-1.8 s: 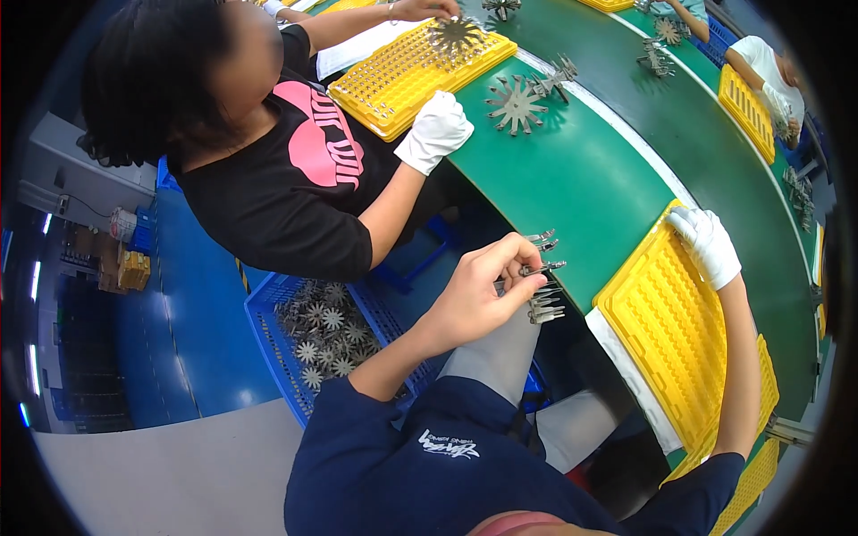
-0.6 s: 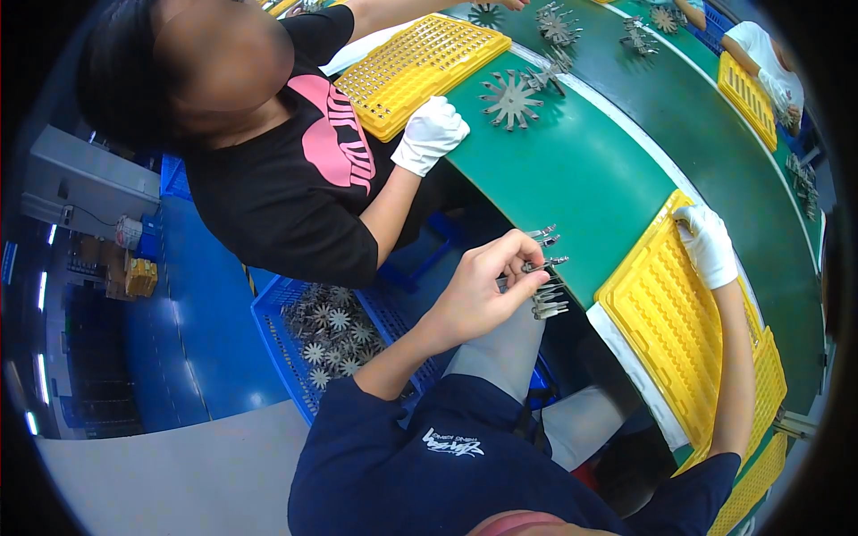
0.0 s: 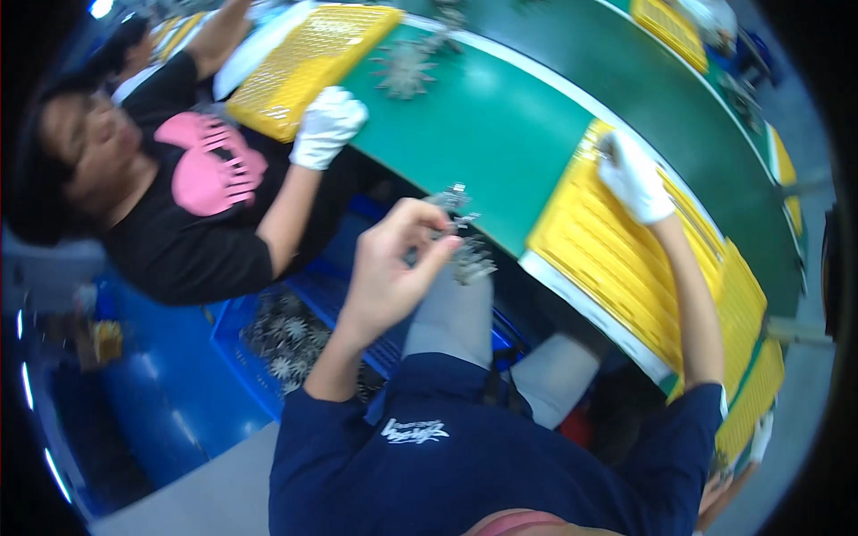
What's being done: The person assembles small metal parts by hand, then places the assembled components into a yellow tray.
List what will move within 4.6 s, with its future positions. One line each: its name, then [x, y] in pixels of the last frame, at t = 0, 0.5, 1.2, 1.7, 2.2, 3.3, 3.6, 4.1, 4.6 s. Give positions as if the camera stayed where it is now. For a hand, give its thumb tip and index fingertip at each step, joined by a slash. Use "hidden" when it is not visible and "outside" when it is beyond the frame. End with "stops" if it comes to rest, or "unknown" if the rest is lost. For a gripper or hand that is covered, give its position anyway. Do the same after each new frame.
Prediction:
star-shaped metal clip fixture: [460, 236] [509, 246] [540, 272] [561, 277] [570, 293] [559, 308] [499, 258] [492, 258] [503, 275]
left hand: [451, 243]/[443, 230] [510, 272]/[502, 244] [539, 292]/[548, 274] [555, 296]/[563, 280] [567, 310]/[576, 295] [544, 289]/[551, 284] [475, 237]/[480, 232] [473, 242]/[476, 237] [490, 262]/[493, 252]
right hand: [603, 159]/[605, 152] [601, 220]/[602, 205] [586, 294]/[587, 267] [594, 292]/[586, 268] [595, 316]/[596, 287] [595, 311]/[601, 288] [728, 258]/[728, 248] [717, 263]/[709, 253] [722, 261]/[712, 254]

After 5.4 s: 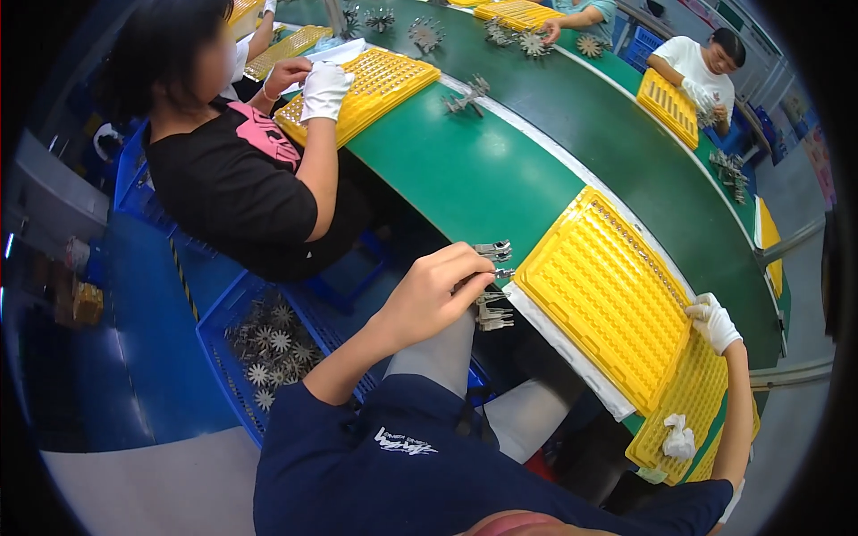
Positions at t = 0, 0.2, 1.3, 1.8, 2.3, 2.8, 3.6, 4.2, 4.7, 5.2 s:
star-shaped metal clip fixture: [488, 285] [485, 287] [466, 285] [453, 279] [448, 269] [455, 266] [482, 270] [488, 278] [487, 278] [498, 284]
small shiny metal part: hidden hidden hidden hidden hidden hidden [531, 267] [527, 283] [532, 280] [528, 291]
left hand: [486, 280]/[487, 273] [484, 279]/[486, 272] [464, 279]/[464, 273] [450, 272]/[451, 264] [444, 260]/[444, 253] [449, 262]/[446, 238] [476, 267]/[480, 254] [490, 278]/[490, 268] [485, 274]/[485, 266] [493, 277]/[496, 266]
right hand: [695, 326]/[688, 315] [694, 327]/[689, 313] [698, 322]/[692, 317] [700, 319]/[695, 316] [695, 326]/[692, 318] [692, 291]/[688, 288] [535, 267]/[526, 259] [544, 279]/[546, 280] [539, 279]/[541, 278] [542, 271]/[540, 276]

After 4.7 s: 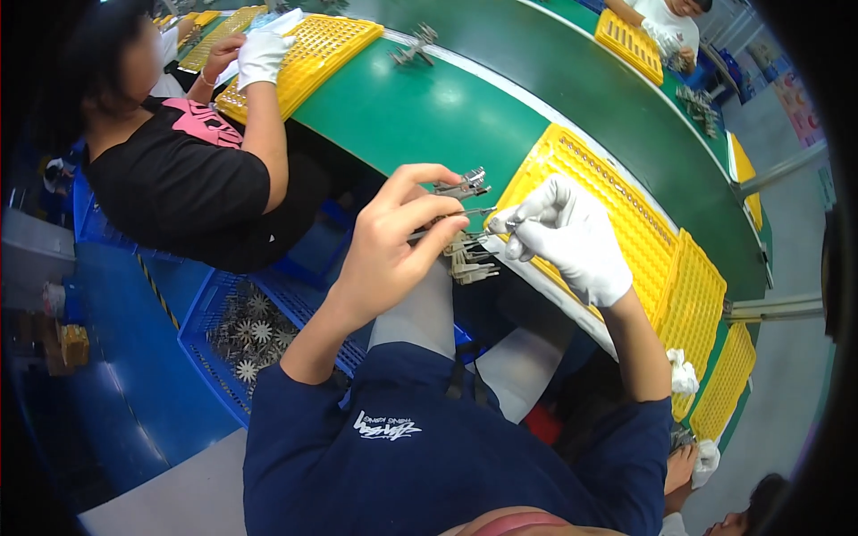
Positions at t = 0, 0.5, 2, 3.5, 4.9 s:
star-shaped metal clip fixture: [460, 229] [473, 234] [494, 258] [481, 266] [446, 227]
left hand: [457, 225]/[455, 217] [465, 227]/[468, 214] [487, 252]/[494, 239] [472, 255]/[475, 240] [436, 228]/[437, 210]
right hand: [517, 224]/[518, 222] [518, 214]/[517, 220] [532, 242]/[522, 234] [540, 244]/[538, 226] [674, 245]/[669, 240]

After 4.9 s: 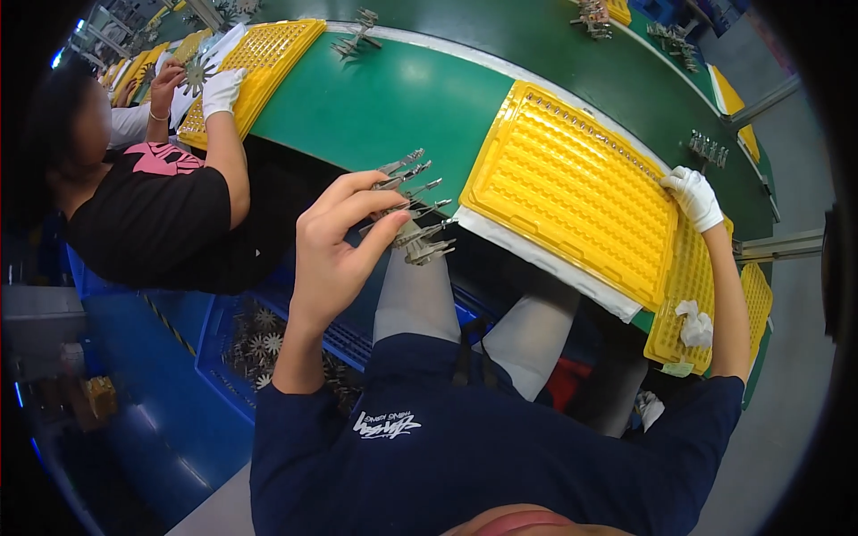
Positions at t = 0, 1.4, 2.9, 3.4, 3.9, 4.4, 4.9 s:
star-shaped metal clip fixture: [409, 214] [507, 245] [471, 193] [528, 211] [558, 242] [559, 248] [501, 236]
small shiny metal part: hidden hidden hidden [662, 171] [579, 231] [572, 238] hidden
left hand: [399, 218]/[396, 199] [507, 250]/[513, 239] [444, 195]/[456, 175] [513, 201]/[520, 188] [547, 230]/[556, 220] [549, 245]/[558, 232] [504, 197]/[505, 186]
right hand: [669, 189]/[663, 184] [545, 248]/[543, 233] [653, 184]/[641, 176] [658, 177]/[659, 169] [590, 239]/[588, 223] [580, 248]/[582, 233] [538, 220]/[527, 212]

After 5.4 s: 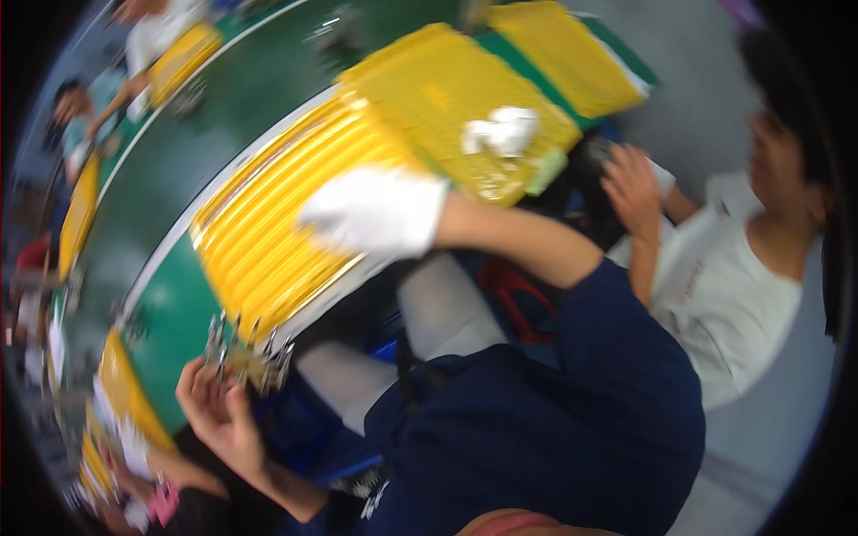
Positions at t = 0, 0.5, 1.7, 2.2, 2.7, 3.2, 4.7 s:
star-shaped metal clip fixture: [245, 359] [252, 367] [284, 339] [279, 338] [273, 343] [243, 379] [271, 339]
left hand: [234, 383]/[201, 363] [235, 393]/[227, 380] [268, 343]/[258, 336] [277, 346]/[267, 338] [257, 353]/[249, 345] [227, 387]/[223, 380] [258, 347]/[248, 338]
right hand: [323, 235]/[311, 221] [330, 118]/[320, 122] [302, 300]/[290, 297] [292, 312]/[279, 312] [276, 246]/[264, 238] [325, 120]/[315, 125] [274, 309]/[257, 303]

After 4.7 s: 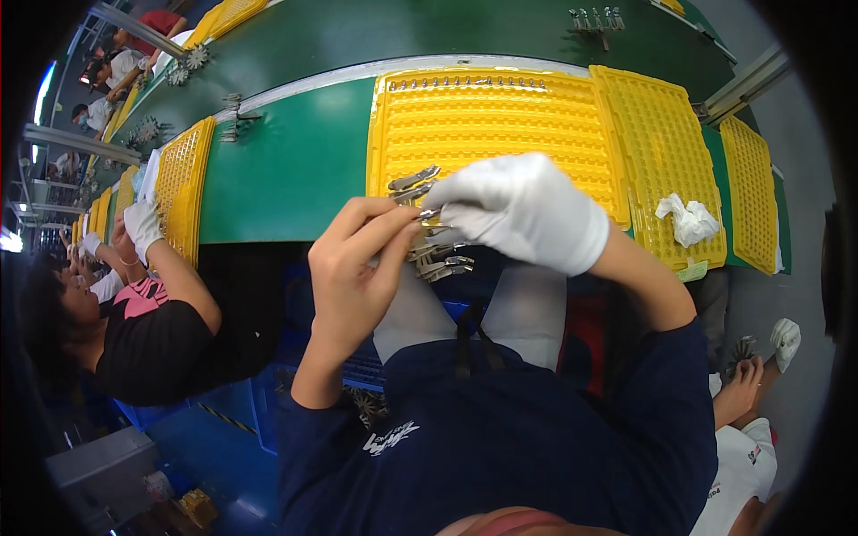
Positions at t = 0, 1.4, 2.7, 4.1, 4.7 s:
star-shaped metal clip fixture: [426, 230] [396, 234] [401, 214] [393, 20] [393, 20]
left hand: [406, 228]/[405, 214] [374, 233]/[371, 217] [381, 208]/[380, 195] [285, 230]/[279, 221] [390, 391]/[389, 398]
right hand: [456, 209]/[446, 191] [435, 210]/[427, 200] [456, 193]/[444, 175] [516, 275]/[513, 261] [507, 257]/[501, 241]

